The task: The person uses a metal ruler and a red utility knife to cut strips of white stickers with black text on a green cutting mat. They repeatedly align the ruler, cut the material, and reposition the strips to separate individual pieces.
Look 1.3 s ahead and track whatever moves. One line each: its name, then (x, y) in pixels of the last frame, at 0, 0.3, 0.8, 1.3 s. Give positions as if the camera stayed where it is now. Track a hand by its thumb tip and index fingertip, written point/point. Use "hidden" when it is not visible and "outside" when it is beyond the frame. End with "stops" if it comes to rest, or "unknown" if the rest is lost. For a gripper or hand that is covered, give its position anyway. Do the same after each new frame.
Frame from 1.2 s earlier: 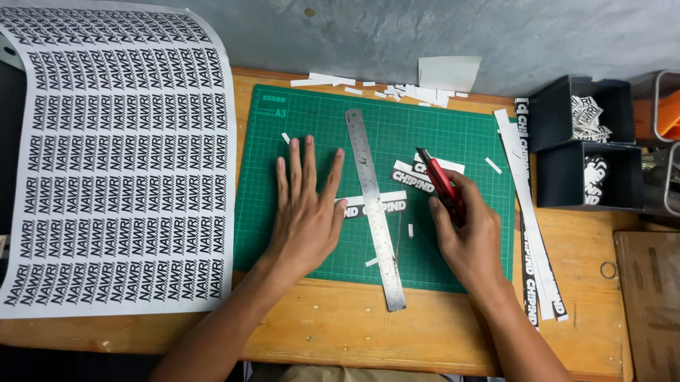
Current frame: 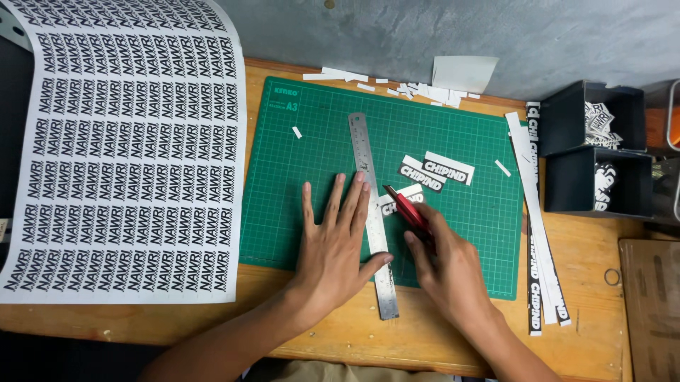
left hand: (396, 253)/(368, 182) (381, 230)/(369, 177) (359, 207)/(358, 156) (360, 208)/(356, 159)
right hand: (410, 238)/(414, 208) (409, 223)/(415, 193) (395, 236)/(396, 206) (408, 225)/(411, 199)

